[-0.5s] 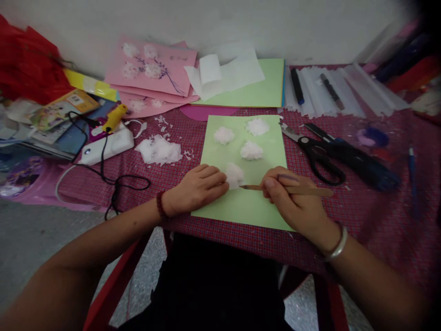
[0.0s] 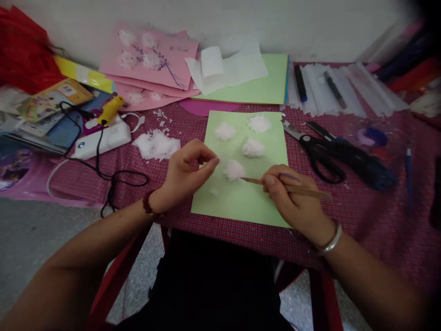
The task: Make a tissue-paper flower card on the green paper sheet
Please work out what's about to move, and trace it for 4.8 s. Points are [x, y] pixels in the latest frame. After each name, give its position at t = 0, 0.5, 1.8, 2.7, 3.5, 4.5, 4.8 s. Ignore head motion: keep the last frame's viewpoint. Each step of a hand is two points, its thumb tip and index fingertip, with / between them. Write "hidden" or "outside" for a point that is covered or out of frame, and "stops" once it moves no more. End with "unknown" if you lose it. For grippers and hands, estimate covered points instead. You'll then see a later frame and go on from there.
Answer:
pointed wooden stick: [285, 188] [286, 184] [275, 193] [293, 168] [295, 156] [301, 152] [299, 154]
left hand: [216, 159]/[214, 164] [233, 185]/[233, 187] [238, 166]/[230, 172] [219, 158]/[221, 162] [238, 181]/[236, 155] [228, 161]/[235, 143] [207, 202]/[215, 191]
right hand: [266, 178]/[264, 189] [266, 173]/[265, 187] [257, 183]/[256, 193] [288, 154]/[287, 169] [293, 144]/[284, 157] [303, 140]/[298, 154] [302, 141]/[296, 154]

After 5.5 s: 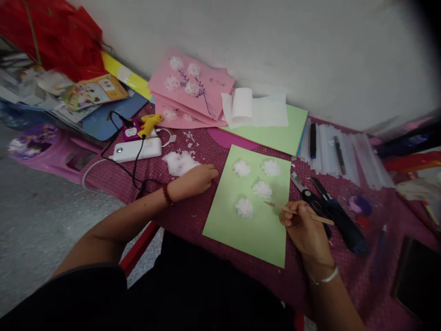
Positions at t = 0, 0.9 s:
left hand: [210, 180]/[212, 186] [188, 152]/[190, 151]

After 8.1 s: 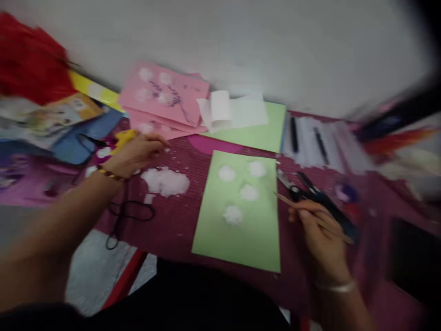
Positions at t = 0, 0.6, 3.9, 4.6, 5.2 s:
pointed wooden stick: [310, 217] [288, 231] stops
left hand: [171, 148]/[172, 150] [211, 202]/[212, 207] [128, 190]/[136, 182] [109, 197]/[121, 190] [194, 200]/[206, 200]
right hand: [303, 216]/[296, 214] [242, 222]/[232, 203] [153, 149]/[152, 150] unknown

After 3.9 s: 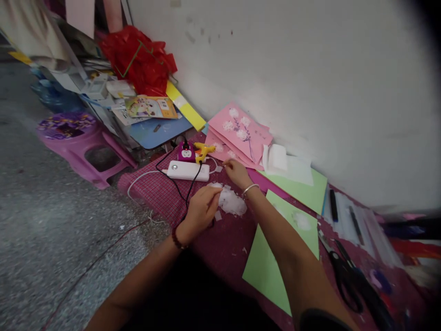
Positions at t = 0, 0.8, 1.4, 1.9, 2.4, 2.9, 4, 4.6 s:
green paper sheet with tissue flowers: [283, 253] [283, 253] [283, 253] [283, 253] [283, 253] [283, 253] [289, 247] [299, 251]
left hand: [219, 196]/[224, 191] [198, 193]/[209, 192] [265, 227]/[274, 231] [274, 236]/[278, 240] [261, 257]/[262, 240] [269, 224]/[265, 223] [257, 247]/[262, 245] [269, 253]/[273, 248]

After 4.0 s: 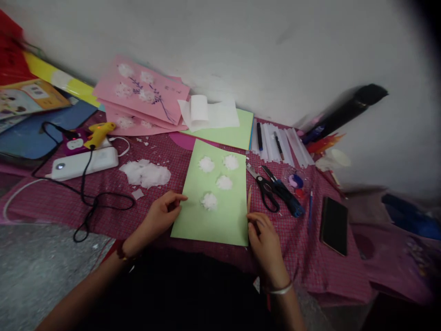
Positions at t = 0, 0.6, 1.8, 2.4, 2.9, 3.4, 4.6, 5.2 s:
green paper sheet with tissue flowers: [215, 191] [215, 191] [202, 151] [208, 186] [216, 185] [211, 186] stops
pointed wooden stick: [249, 204] [249, 204] [252, 210] [262, 206] [267, 209] [262, 215] stops
slim black pen: [278, 145] [278, 145] [278, 145] [278, 145] [278, 145] [278, 145] [237, 192] [233, 243]
left hand: [180, 205]/[187, 201] [182, 206]/[190, 199] [157, 177]/[155, 162] [178, 205]/[186, 205] [189, 196]/[196, 195] [197, 185]/[192, 189] [207, 189]/[220, 176] [216, 257]/[206, 251]
right hand: [252, 224]/[245, 218] [253, 214]/[247, 210] [249, 211]/[248, 202] [267, 222]/[259, 215] [271, 225]/[264, 217] [276, 210]/[269, 206] [248, 202]/[252, 207] [238, 238]/[230, 241]

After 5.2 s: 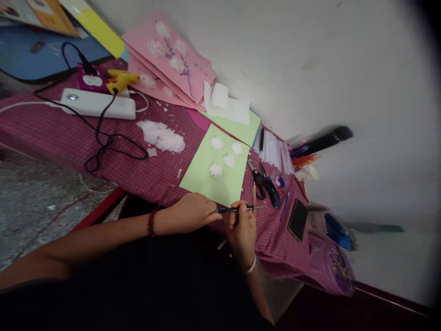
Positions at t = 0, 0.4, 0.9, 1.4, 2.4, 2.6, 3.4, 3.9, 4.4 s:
slim black pen: [236, 210] [254, 207] [268, 194] [262, 155] [250, 158] stops
left hand: [219, 218]/[208, 215] [216, 214]/[204, 214] [218, 210]/[209, 211] [222, 223]/[219, 213] [223, 215]/[216, 208] [221, 213]/[216, 208] [216, 209]/[216, 207] stops
right hand: [242, 205]/[233, 208] [270, 202]/[262, 213] [277, 192]/[268, 195] [259, 155]/[256, 157] [254, 159]/[252, 161] stops

